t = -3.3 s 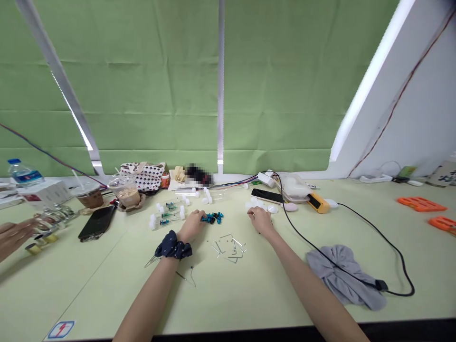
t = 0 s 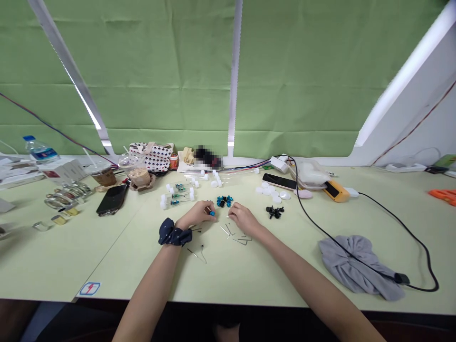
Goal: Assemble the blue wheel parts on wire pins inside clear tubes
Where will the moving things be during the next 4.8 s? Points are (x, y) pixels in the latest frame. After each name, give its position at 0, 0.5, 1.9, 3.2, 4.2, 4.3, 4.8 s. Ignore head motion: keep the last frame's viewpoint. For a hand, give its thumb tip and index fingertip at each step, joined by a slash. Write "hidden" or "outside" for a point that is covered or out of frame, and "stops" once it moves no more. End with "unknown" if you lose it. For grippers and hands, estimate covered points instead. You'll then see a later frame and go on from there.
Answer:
blue metal wheel part: (212, 214) (209, 203) (208, 203) (207, 205) (214, 202) stops
thin wire pin: hidden hidden (196, 228) (214, 199) (220, 192) (215, 194) (216, 194)
left hand: (217, 220)/(215, 215) (206, 205)/(206, 205) (199, 203)/(202, 202) (208, 212)/(210, 205) (215, 207)/(218, 203) stops
right hand: (231, 215)/(229, 218) (235, 213)/(229, 215) (199, 227)/(199, 225) (221, 197)/(218, 201) (237, 188)/(233, 192) (243, 198)/(239, 204) (249, 221)/(243, 224)

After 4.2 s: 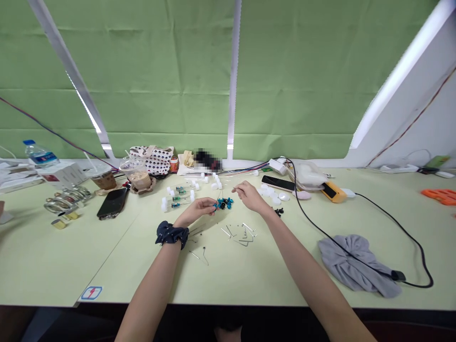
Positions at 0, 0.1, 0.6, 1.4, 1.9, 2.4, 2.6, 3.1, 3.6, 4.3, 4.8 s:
right hand: (237, 190)/(233, 194) (243, 200)/(239, 205) (249, 223)/(244, 226) (254, 230)/(246, 233) (255, 230)/(244, 235) stops

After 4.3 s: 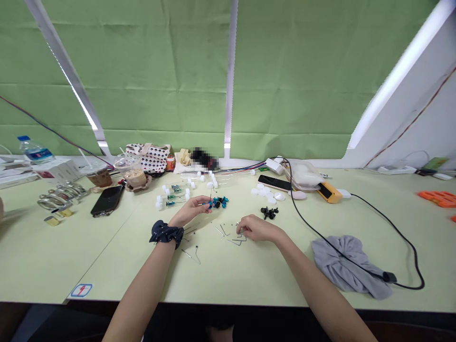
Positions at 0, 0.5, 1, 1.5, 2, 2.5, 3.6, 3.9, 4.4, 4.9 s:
blue metal wheel part: (211, 203) (211, 203) (210, 203) (211, 202) (215, 204) (217, 205) (220, 205) stops
thin wire pin: (211, 195) (211, 195) (210, 195) (210, 194) (213, 195) (215, 196) (218, 196) (220, 196) stops
small silver hex key: (239, 233) (239, 233) (239, 231) (234, 214) (219, 203) (222, 205) (227, 204) stops
left hand: (209, 206)/(213, 201) (209, 206)/(213, 201) (209, 206)/(213, 201) (209, 204)/(214, 200) (214, 209)/(216, 204) (218, 210)/(217, 206) (222, 211)/(219, 206) stops
right hand: (248, 232)/(239, 236) (247, 232)/(239, 236) (246, 230)/(238, 235) (239, 215)/(231, 215) (222, 205)/(214, 204) (224, 206)/(218, 206) (229, 203)/(226, 207) stops

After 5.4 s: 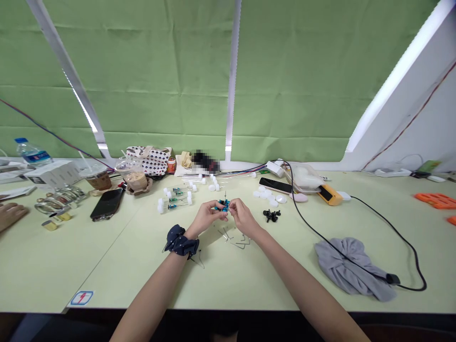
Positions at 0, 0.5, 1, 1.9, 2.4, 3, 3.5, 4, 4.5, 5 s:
blue metal wheel part: (225, 209) (227, 210) (225, 208) (210, 201) (215, 201) (222, 205) (224, 197) (229, 203) stops
small silver hex key: (230, 209) (231, 209) (233, 208) (235, 217) hidden hidden hidden hidden hidden hidden
small black plastic hub: hidden hidden hidden hidden hidden hidden (247, 198) (234, 204) (234, 204) (231, 207)
left hand: (227, 214)/(224, 211) (229, 217)/(224, 212) (227, 214)/(223, 210) (211, 199)/(211, 197) (215, 197)/(214, 196) (219, 204)/(222, 201) (221, 199)/(223, 196) (227, 204)/(228, 201) (227, 206)/(227, 201) (227, 207)/(225, 204)
right hand: (232, 209)/(230, 209) (233, 208)/(231, 214) (235, 206)/(235, 212) (237, 215)/(237, 220) (261, 209)/(263, 206) (269, 212)/(266, 210) (248, 200)/(246, 197) (238, 206)/(236, 200) (236, 207)/(235, 200) (234, 210)/(233, 203)

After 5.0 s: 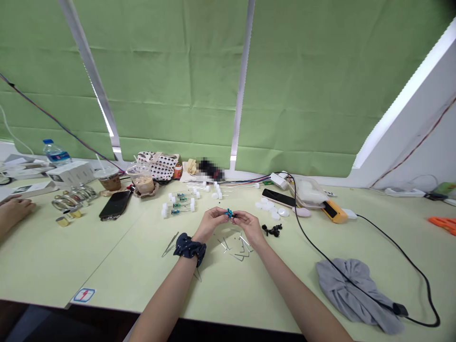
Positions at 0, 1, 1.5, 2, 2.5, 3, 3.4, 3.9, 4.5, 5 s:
blue metal wheel part: (229, 214) (230, 215) (231, 214) (232, 216) (231, 213) (231, 214) (230, 213) (232, 217) (234, 221) (238, 220)
small black plastic hub: (233, 217) (234, 217) (236, 219) (239, 221) (236, 216) (236, 218) (235, 215) (236, 220) (238, 225) (241, 224)
right hand: (235, 220)/(235, 214) (236, 218)/(233, 215) (239, 213)/(238, 215) (241, 212)/(238, 215) (238, 216)/(237, 217) (240, 214)/(238, 215) (237, 217)/(236, 215) (239, 212)/(235, 217) (239, 219)/(235, 215) (242, 220)/(236, 217)

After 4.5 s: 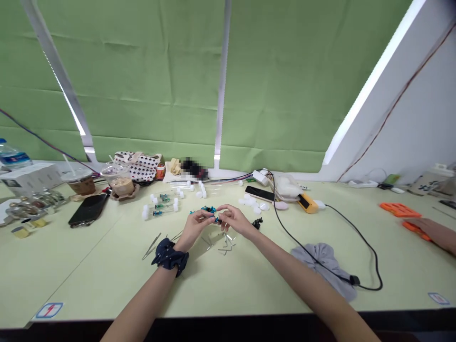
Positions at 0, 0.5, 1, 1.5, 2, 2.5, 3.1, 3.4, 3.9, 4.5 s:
black cable with strap: (354, 280) (354, 280) (354, 280) (354, 280) (335, 286) (338, 290) (379, 277) stops
grey fabric cap: (324, 267) (324, 267) (313, 282) (296, 265) (289, 298) (283, 276) stops
right hand: (221, 215)/(218, 212) (225, 217)/(220, 214) (216, 211)/(212, 214) (221, 208)/(215, 213) (258, 218)/(261, 213) (298, 211)/(300, 207) (239, 205)/(239, 198) (217, 221)/(218, 218) (221, 218)/(216, 218) (223, 216)/(224, 212)

